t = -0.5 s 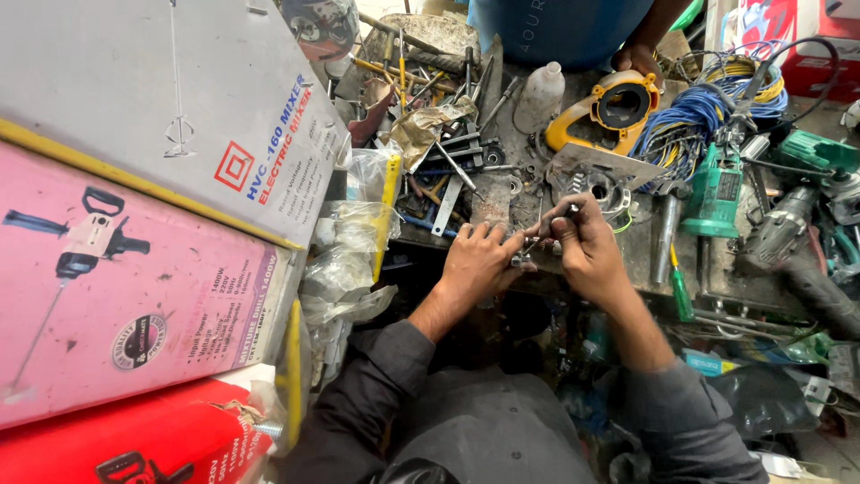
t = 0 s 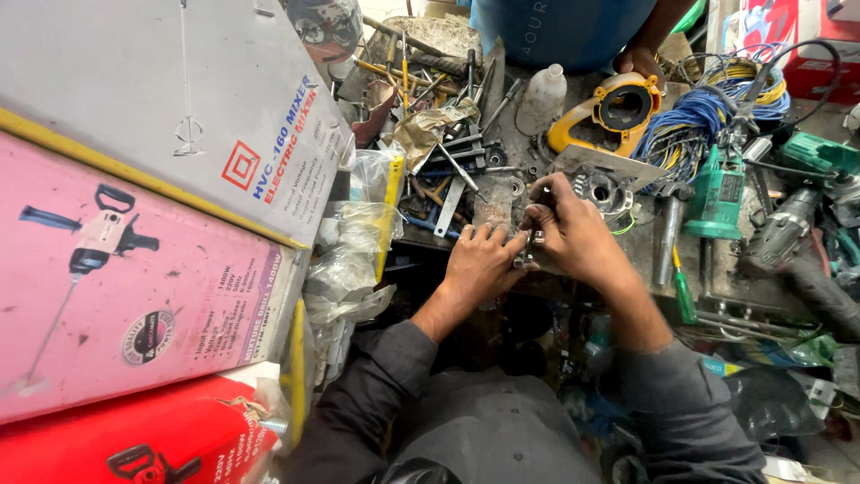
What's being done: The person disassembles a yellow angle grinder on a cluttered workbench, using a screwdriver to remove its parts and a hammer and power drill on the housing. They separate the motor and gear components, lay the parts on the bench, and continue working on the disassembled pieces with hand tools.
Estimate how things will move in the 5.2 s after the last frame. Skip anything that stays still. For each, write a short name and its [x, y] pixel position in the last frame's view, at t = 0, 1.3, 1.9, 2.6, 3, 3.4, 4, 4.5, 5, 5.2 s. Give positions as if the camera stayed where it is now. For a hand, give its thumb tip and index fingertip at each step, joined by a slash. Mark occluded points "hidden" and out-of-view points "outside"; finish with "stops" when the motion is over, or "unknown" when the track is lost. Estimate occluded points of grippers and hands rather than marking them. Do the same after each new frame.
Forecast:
thin metal screwdriver: [536, 222] [537, 221] [535, 245] [542, 220] [545, 218] [538, 239] [530, 265] [524, 287] stops
motor armature with fan: [550, 245] [550, 245] [595, 244] [596, 244] [596, 244] [581, 246] [573, 244] stops
left hand: [530, 270]/[521, 234] [522, 270]/[516, 233] [520, 286]/[500, 245] [501, 262]/[511, 239] [510, 273]/[506, 242] [527, 271]/[513, 240] [533, 268]/[513, 241] [515, 275]/[512, 238] [532, 272]/[523, 237] [531, 265]/[522, 235]
right hand: [534, 208]/[537, 193] [562, 159]/[551, 181] [571, 193]/[560, 218] [564, 155]/[557, 181] [571, 161]/[560, 189] [566, 169]/[556, 198] [549, 247]/[535, 265] [511, 318]/[509, 311] [519, 282]/[511, 267] [525, 291]/[520, 277]

